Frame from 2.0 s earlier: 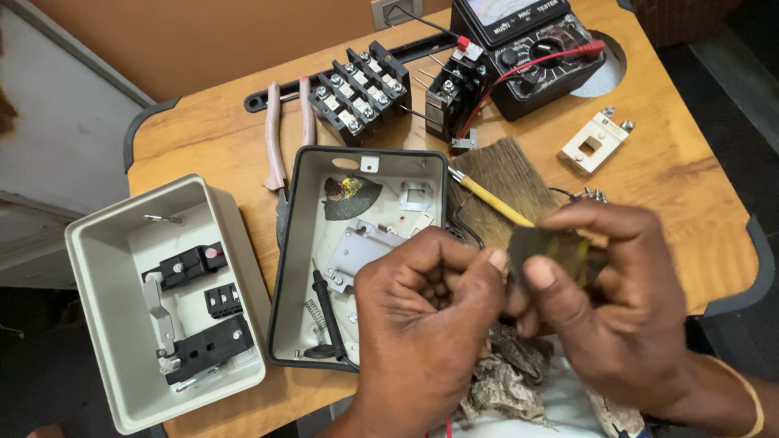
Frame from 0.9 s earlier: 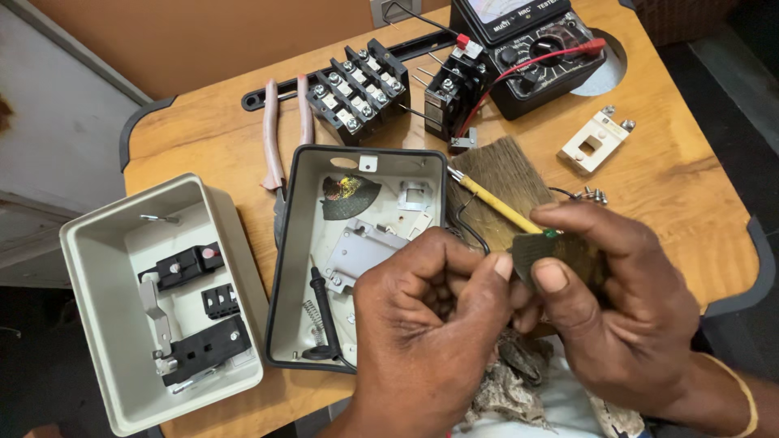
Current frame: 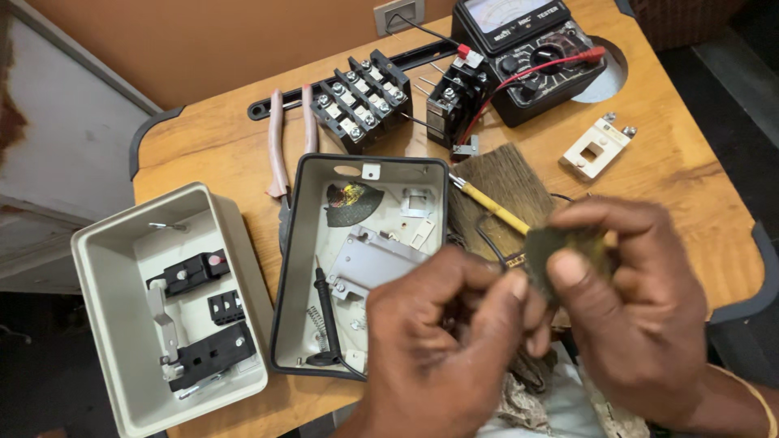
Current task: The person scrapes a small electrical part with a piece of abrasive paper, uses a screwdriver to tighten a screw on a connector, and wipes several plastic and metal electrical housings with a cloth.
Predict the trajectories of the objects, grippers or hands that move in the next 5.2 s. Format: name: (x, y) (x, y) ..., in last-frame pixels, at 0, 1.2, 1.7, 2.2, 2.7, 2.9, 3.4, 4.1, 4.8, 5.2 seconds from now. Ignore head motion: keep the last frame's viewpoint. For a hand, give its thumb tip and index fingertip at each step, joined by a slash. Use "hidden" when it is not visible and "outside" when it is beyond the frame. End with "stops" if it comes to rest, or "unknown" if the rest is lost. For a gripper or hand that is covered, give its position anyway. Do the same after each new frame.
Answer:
dark green abrasive piece: (566, 258) (578, 242) (548, 279) (577, 268) (544, 294) (546, 292) (540, 296) (543, 296) (573, 290) (601, 304)
short bent black wire: (497, 249) (497, 254) (495, 248) (501, 246) (497, 252) (500, 256) (493, 250) (499, 259) (496, 250) (526, 276)
left hand: (519, 289)/(515, 312) (507, 291)/(507, 307) (511, 281)/(511, 300) (507, 279)/(507, 291) (502, 277)/(497, 289) (504, 284)/(493, 301) (500, 279)/(489, 293) (506, 285)/(497, 297) (499, 276)/(502, 269) (524, 298)/(517, 286)
right hand: (570, 269)/(564, 228) (592, 245)/(574, 207) (561, 284)/(540, 240) (605, 271)/(575, 231) (563, 300)/(531, 257) (566, 298)/(531, 254) (557, 296)/(525, 257) (561, 293)/(527, 258) (561, 301)/(536, 276) (549, 299)/(538, 282)

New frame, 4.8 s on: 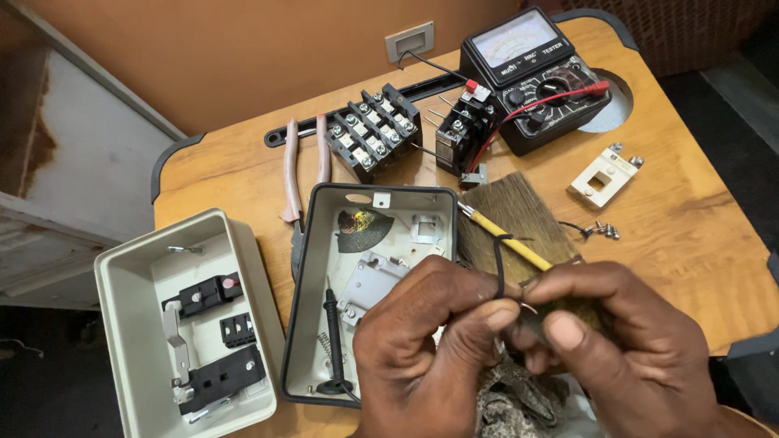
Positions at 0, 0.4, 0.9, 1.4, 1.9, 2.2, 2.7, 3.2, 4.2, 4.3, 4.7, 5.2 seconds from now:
dark green abrasive piece: (578, 316) (606, 331) (591, 313) (577, 294) (556, 315) (553, 311) (553, 309) (549, 302) (570, 342) (561, 336) (530, 316) (566, 295)
short bent black wire: (500, 277) (531, 302) (524, 338) (532, 330) hidden hidden hidden hidden (491, 308) (501, 298) hidden hidden
left hand: (503, 303)/(507, 296) (527, 325)/(521, 314) (522, 316)/(519, 345) (520, 316)/(522, 351) (521, 310)/(523, 346) (515, 305)/(521, 339) (517, 308)/(523, 339) (521, 311)/(525, 341) (475, 284)/(475, 292) (502, 292)/(462, 245) (483, 307)/(500, 290) (471, 293)/(488, 276)
right hand: (566, 327)/(541, 301) (554, 325)/(543, 308) (535, 331)/(540, 305) (575, 300)/(545, 285) (574, 307)/(545, 282) (570, 299)/(541, 277) (568, 303)/(546, 279) (571, 290)/(540, 273) (536, 343)/(518, 347) (536, 320)/(514, 324) (533, 290)/(514, 300) (589, 272)/(551, 242)

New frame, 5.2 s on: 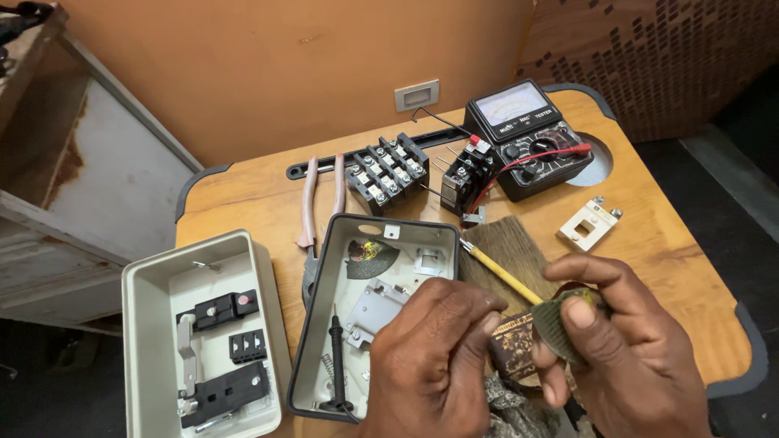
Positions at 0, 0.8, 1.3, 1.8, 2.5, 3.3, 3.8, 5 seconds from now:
dark green abrasive piece: (562, 324) (533, 326) (533, 322) (536, 315) (525, 325) (532, 314) (526, 326) (528, 320)
left hand: (483, 313)/(499, 298) (497, 330)/(505, 329) (497, 331)/(506, 336) (497, 329)/(506, 334) (492, 323)/(500, 337) (496, 331)/(502, 337) (488, 326)/(498, 337) (496, 329)/(502, 339)
right hand: (582, 303)/(548, 277) (542, 313)/(536, 294) (537, 317)/(535, 289) (546, 314)/(532, 290) (531, 316)/(521, 295) (541, 309)/(535, 291) (532, 320)/(522, 298) (538, 315)/(524, 296)

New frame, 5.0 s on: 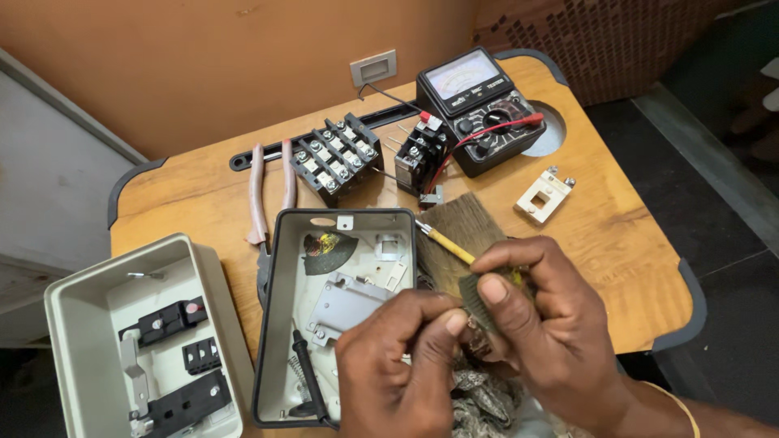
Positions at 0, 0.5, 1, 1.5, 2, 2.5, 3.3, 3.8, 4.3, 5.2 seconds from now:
dark green abrasive piece: (487, 298) (481, 310) (478, 307) (482, 293) (478, 306) (485, 300) (483, 294) (485, 301) (481, 312) (518, 297)
short bent black wire: hidden hidden hidden hidden hidden (467, 317) hidden hidden (456, 325) (466, 300)
left hand: (453, 313)/(459, 322) (444, 306)/(455, 319) (443, 302)/(455, 311) (451, 307)/(462, 322) (444, 311)/(456, 309) (455, 304)/(467, 313) (453, 316)/(463, 329) (451, 308)/(461, 316) (443, 300)/(452, 308) (453, 306)/(461, 306)
right hand: (496, 292)/(482, 273) (483, 301)/(471, 281) (483, 299)/(471, 279) (492, 288)/(477, 272) (481, 295)/(468, 279) (493, 293)/(478, 275) (493, 288)/(480, 270) (486, 285)/(476, 271) (480, 298)/(471, 276) (519, 303)/(514, 266)

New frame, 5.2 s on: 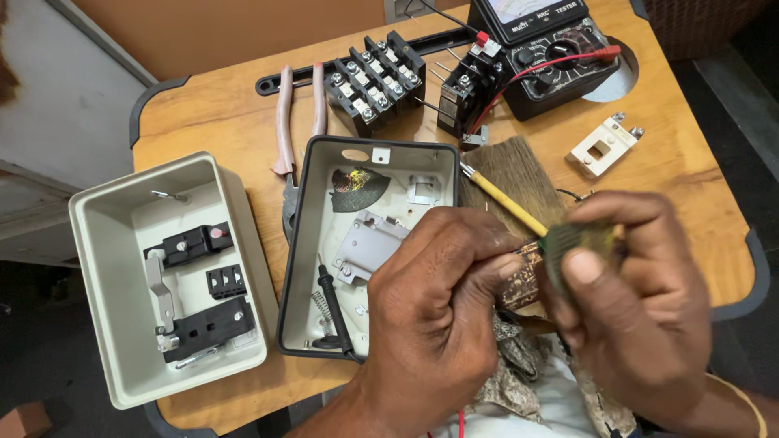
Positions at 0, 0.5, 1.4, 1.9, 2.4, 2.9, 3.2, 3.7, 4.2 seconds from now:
dark green abrasive piece: (579, 253) (550, 241) (543, 248) (550, 246) (545, 254) (549, 226) (549, 236) (558, 233) (597, 249)
short bent black wire: (526, 248) (517, 262) (510, 258) (514, 257) (517, 256) (521, 256) (526, 257) (494, 230) (475, 225)
left hand: (510, 254)/(520, 254) (501, 264)/(510, 272) (497, 258)/(494, 273) (502, 260)/(503, 273) (496, 258)/(499, 260) (502, 258)/(507, 267) (507, 267)/(511, 261) (511, 257)/(509, 300) (493, 248)/(498, 297)
right hand: (582, 259)/(578, 218) (553, 249)/(549, 213) (549, 252)/(544, 218) (554, 236)/(544, 211) (543, 249)/(537, 222) (566, 261)/(537, 246) (553, 261)/(537, 259) (540, 273)/(535, 256) (601, 278)/(599, 214)

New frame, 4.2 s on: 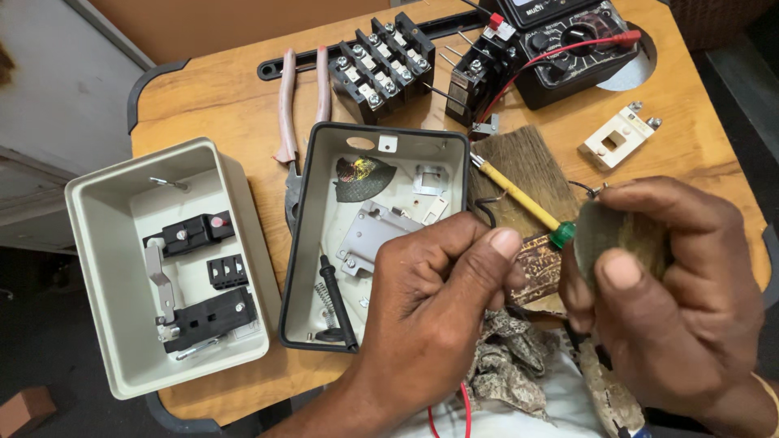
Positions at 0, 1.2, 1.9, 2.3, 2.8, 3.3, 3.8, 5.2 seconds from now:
dark green abrasive piece: (618, 243) (559, 237) (539, 257) (565, 233) (557, 246) (571, 234) (587, 231) (578, 224)
short bent black wire: (489, 217) (510, 229) (482, 216) (500, 229) (499, 216) (527, 236) (498, 218) (524, 248)
left hand: (508, 240)/(511, 291) (519, 244)/(503, 296) (499, 237)/(501, 278) (508, 257)/(529, 297) (518, 243)/(519, 288) (533, 271)/(525, 305) (514, 236)/(504, 283) (532, 255)/(524, 264)
right hand: (622, 273)/(622, 206) (576, 242)/(553, 192) (533, 264)/(509, 231) (577, 237)/(559, 195) (567, 250)/(548, 209) (592, 240)/(567, 204) (603, 230)/(571, 198) (577, 274)/(560, 243)

